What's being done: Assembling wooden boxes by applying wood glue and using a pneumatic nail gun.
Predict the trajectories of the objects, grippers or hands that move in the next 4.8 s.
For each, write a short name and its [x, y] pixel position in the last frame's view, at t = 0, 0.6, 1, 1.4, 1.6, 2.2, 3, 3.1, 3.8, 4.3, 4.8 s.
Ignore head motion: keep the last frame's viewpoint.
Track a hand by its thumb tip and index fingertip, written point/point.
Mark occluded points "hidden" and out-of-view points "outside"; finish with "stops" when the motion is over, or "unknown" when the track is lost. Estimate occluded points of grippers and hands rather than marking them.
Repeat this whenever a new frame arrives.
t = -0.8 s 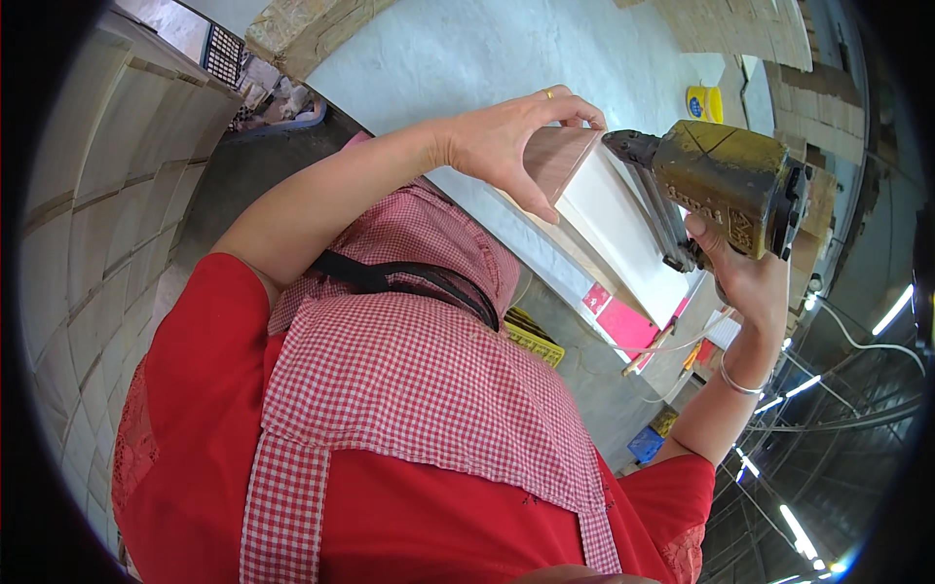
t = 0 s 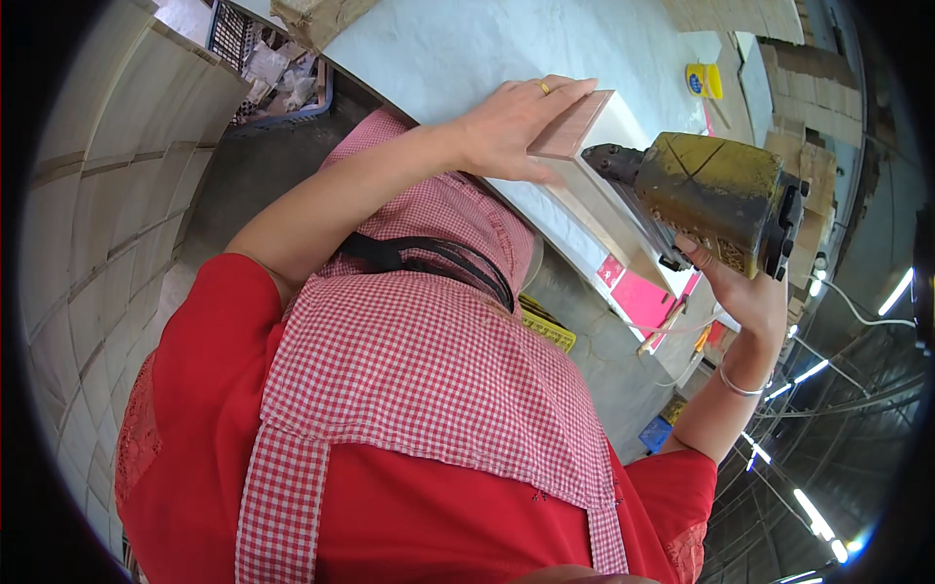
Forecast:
rectangular wooden box frame: [602, 197] [605, 203] [575, 144] [558, 128] [553, 126] [590, 154] [631, 112] [608, 110] [565, 105] stops
yellow and black pneumatic nail gun: [704, 201] [698, 197] [760, 284] [662, 270] [660, 268] [681, 288] stops
white glue bottle with red nozzle: hidden hidden [679, 180] [679, 180] [679, 180] [679, 180] [679, 180] [679, 180] [697, 190] [596, 128] [584, 103]
left hand: [555, 171]/[595, 83] [556, 143]/[583, 81] [519, 78]/[494, 66] [510, 43]/[455, 44] [492, 23]/[450, 42] outside outside outside [466, 121]/[456, 128] [546, 179]/[570, 159] [538, 188]/[563, 170]
right hand: [684, 248]/[703, 202] [676, 243]/[695, 198] [733, 287]/[747, 287] [650, 289]/[675, 280] [650, 283]/[672, 280] [696, 263]/[680, 228] [697, 260]/[677, 228] [670, 259]/[653, 233] [692, 190]/[700, 203] [602, 147]/[651, 123] [576, 119]/[633, 93]

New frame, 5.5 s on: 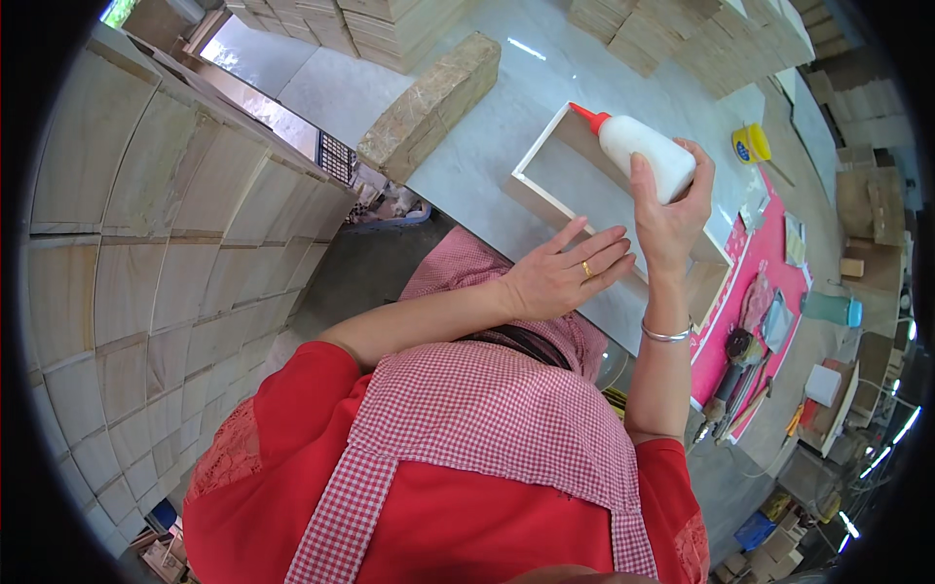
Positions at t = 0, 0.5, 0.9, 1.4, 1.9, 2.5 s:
white glue bottle with red nozzle: [641, 153] [690, 204] [724, 255] [751, 303] [753, 328] [732, 380]
left hand: [595, 282]/[626, 259] [593, 277]/[625, 257] [584, 271]/[621, 253] [579, 268]/[616, 248] stops
right hand: [637, 159]/[681, 143] [690, 206]/[724, 198] [724, 256]/[754, 250] [753, 305]/[774, 305] [755, 329]/[774, 330] [735, 381]/[759, 377]

